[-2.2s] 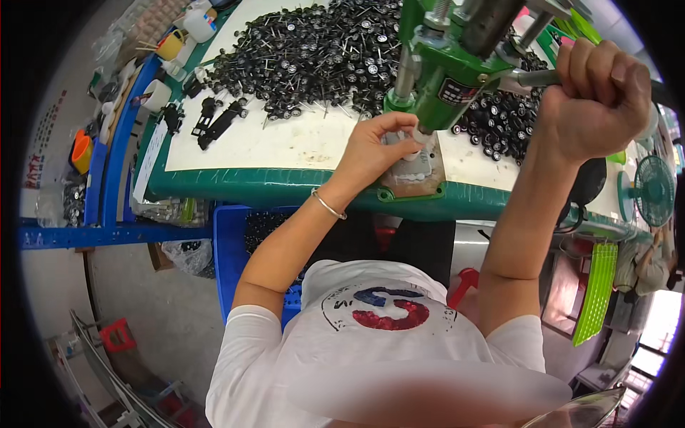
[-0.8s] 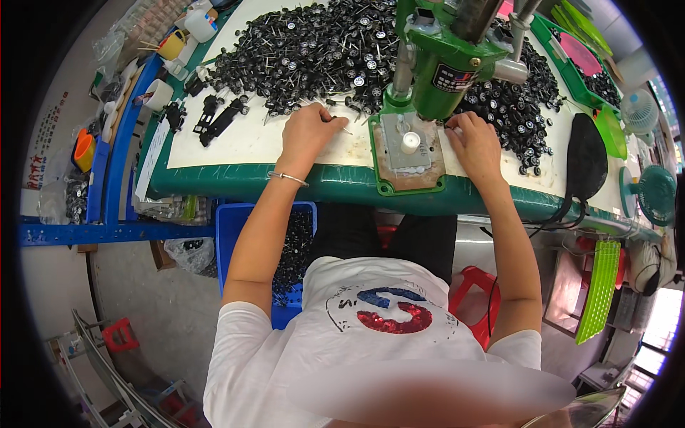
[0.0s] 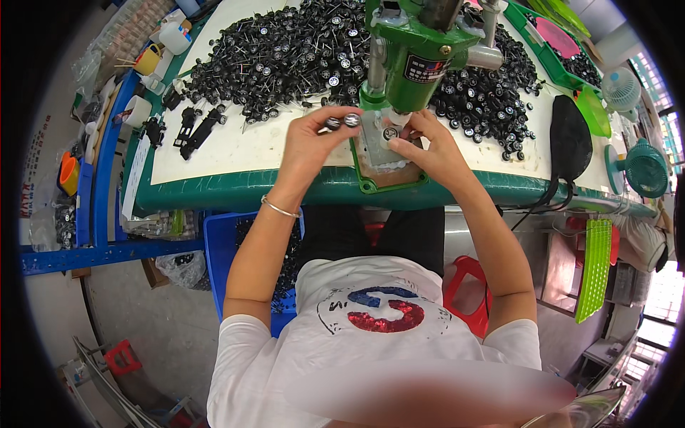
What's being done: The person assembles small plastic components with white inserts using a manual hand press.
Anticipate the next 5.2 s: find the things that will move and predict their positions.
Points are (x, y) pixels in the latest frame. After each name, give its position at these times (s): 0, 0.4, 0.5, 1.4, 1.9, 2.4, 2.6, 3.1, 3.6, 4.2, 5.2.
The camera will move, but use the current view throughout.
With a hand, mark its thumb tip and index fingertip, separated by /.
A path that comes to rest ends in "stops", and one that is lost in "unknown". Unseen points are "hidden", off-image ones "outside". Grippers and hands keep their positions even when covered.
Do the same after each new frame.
metal press lever: (490, 24) (490, 24) (490, 24) hidden hidden hidden (506, 43) (508, 49) (482, 19) (494, 22) (494, 22)
bunch of black wheels on axles: (334, 123) (372, 121) (374, 118) (376, 122) (379, 123) (380, 124) (380, 125) (380, 129) (287, 117) (289, 112) (366, 123)
small black wheel: hidden hidden hidden hidden hidden hidden hidden hidden (427, 117) (423, 117) (390, 139)
left hand: (356, 131)/(358, 113) (394, 137)/(390, 120) (395, 134)/(391, 118) (398, 131)/(394, 103) (396, 133)/(393, 105) (397, 133)/(395, 107) (395, 133)/(393, 107) (400, 134)/(398, 116) (311, 101)/(312, 99) (313, 111)/(309, 109) (395, 130)/(396, 123)
right hand: (396, 144)/(395, 122) (456, 101)/(454, 77) (482, 76)/(472, 60) unknown

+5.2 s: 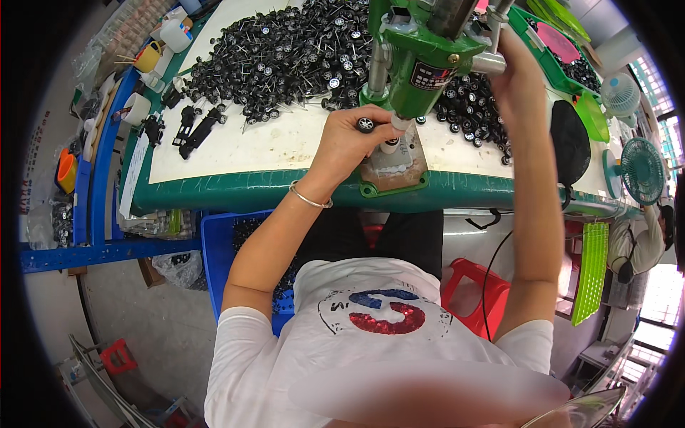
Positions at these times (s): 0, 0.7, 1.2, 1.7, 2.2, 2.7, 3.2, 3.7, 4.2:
metal press lever: (497, 26) (505, 42) (518, 62) (491, 22) (491, 28) (491, 28) (491, 28) (491, 29) hidden
bunch of black wheels on axles: (366, 125) (364, 129) (366, 134) (310, 119) (306, 101) (322, 117) (368, 127) stops
small black wheel: hidden hidden hidden hidden hidden (409, 129) (392, 142) stops
left hand: (395, 133)/(396, 126) (392, 136)/(391, 127) (392, 140)/(390, 120) (332, 105)/(327, 103) (313, 107)/(311, 99) (346, 118)/(347, 113) (391, 138)/(391, 125) stops

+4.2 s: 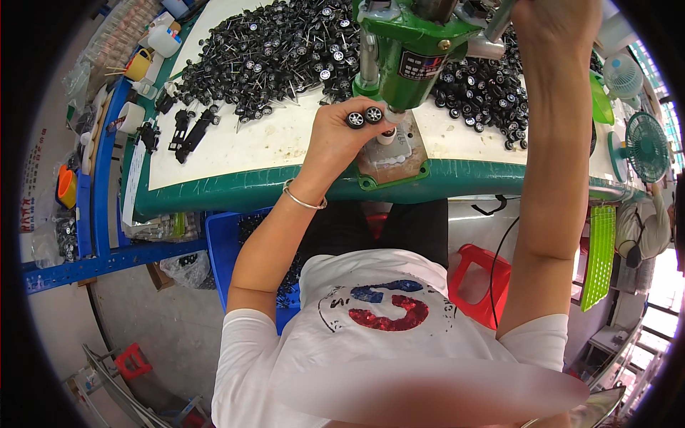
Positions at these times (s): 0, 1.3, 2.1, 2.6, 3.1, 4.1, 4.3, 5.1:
metal press lever: hidden (494, 1) (491, 6) (491, 6) (491, 6) (495, 19) (501, 21) (493, 12)
bunch of black wheels on axles: (364, 118) (309, 103) (321, 96) (292, 98) (348, 124) (363, 117) stops
left hand: (390, 127)/(387, 115) (330, 103)/(325, 105) (334, 102)/(319, 94) (308, 94)/(295, 95) (378, 128)/(373, 121) (391, 126)/(385, 120) stops

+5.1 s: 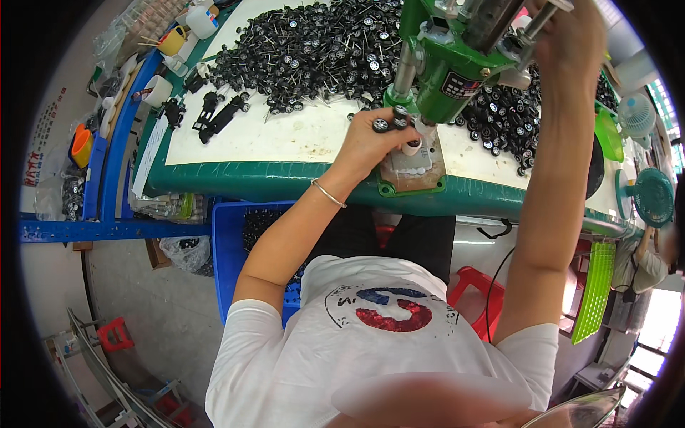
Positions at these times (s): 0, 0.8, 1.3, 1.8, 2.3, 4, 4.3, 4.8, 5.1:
metal press lever: (527, 48) (522, 43) (522, 43) (522, 43) (522, 43) (544, 76) (538, 74) (530, 41) (524, 40)
bunch of black wheels on axles: (392, 121) (343, 104) (323, 111) (347, 117) (365, 119) (389, 121) (396, 121) (324, 119) (247, 220)
small black wheel: hidden (452, 118) (441, 124) (428, 131) (414, 139) (415, 146) hidden hidden hidden
left hand: (418, 136)/(414, 132) (357, 119)/(345, 115) (344, 100)/(348, 98) (366, 114)/(367, 108) (397, 130)/(394, 127) (417, 140)/(415, 130) (424, 142)/(421, 132) (337, 121)/(335, 125) (246, 228)/(244, 211)

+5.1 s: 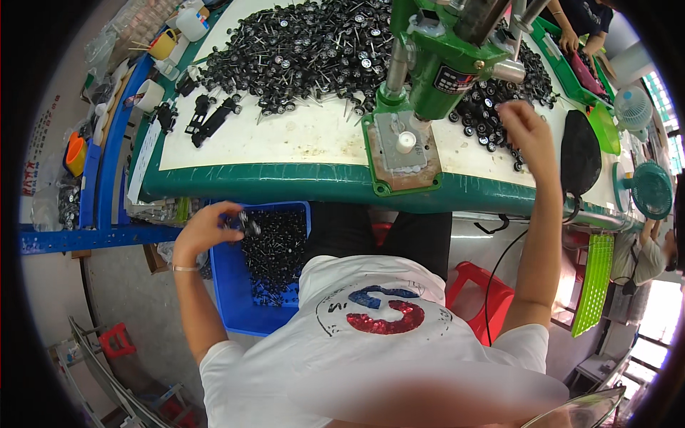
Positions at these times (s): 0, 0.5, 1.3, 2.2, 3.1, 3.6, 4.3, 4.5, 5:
metal press lever: (518, 32) (518, 32) (518, 32) (518, 32) (519, 46) (543, 74) (517, 34) (511, 36) (509, 39)
black wheel on metal axle: hidden hidden (351, 112) (388, 119) (410, 126) (405, 132) (350, 108) (324, 101) (319, 102)
small black wheel: hidden (489, 146) (440, 119) (406, 140) (406, 140) hidden hidden hidden hidden
left hand: (241, 232)/(239, 215) (343, 127)/(341, 116) (352, 115)/(350, 109) (385, 131)/(386, 123) (411, 136)/(414, 128) (408, 139)/(411, 130) (358, 105)/(359, 96) (340, 108)/(340, 102) (346, 105)/(344, 101)
right hand: (506, 114)/(504, 112) (483, 154)/(487, 142) (444, 126)/(444, 112) (429, 134)/(429, 111) unknown

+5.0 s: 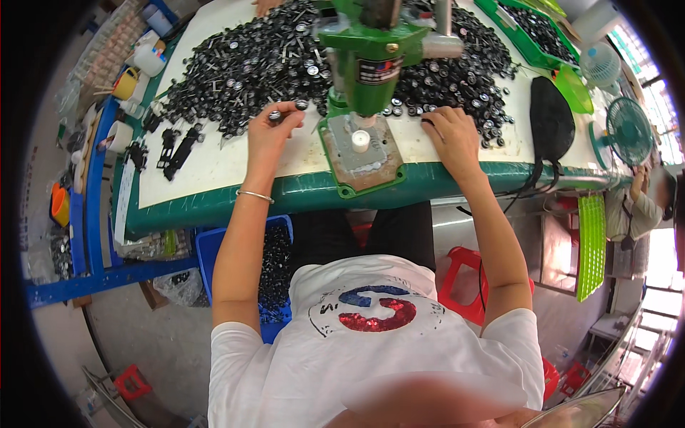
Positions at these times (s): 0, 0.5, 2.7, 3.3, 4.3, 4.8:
metal press lever: (444, 17) (444, 17) (463, 35) (448, 14) stops
black wheel on metal axle: (275, 117) (311, 136) (335, 131) (332, 131) (305, 112) (306, 119)
black wheel on metal axle: (301, 105) (346, 125) (364, 128) (360, 126) hidden hidden
small black wheel: (427, 122) (360, 138) (363, 141) hidden hidden hidden
small black wheel: hidden hidden hidden hidden (414, 122) (367, 134)
left hand: (301, 114)/(299, 111) (343, 135)/(343, 126) (366, 134)/(363, 132) (361, 133)/(360, 117) (317, 119)/(314, 119) (322, 118)/(317, 121)
right hand: (426, 125)/(427, 117) (361, 133)/(358, 127) unknown

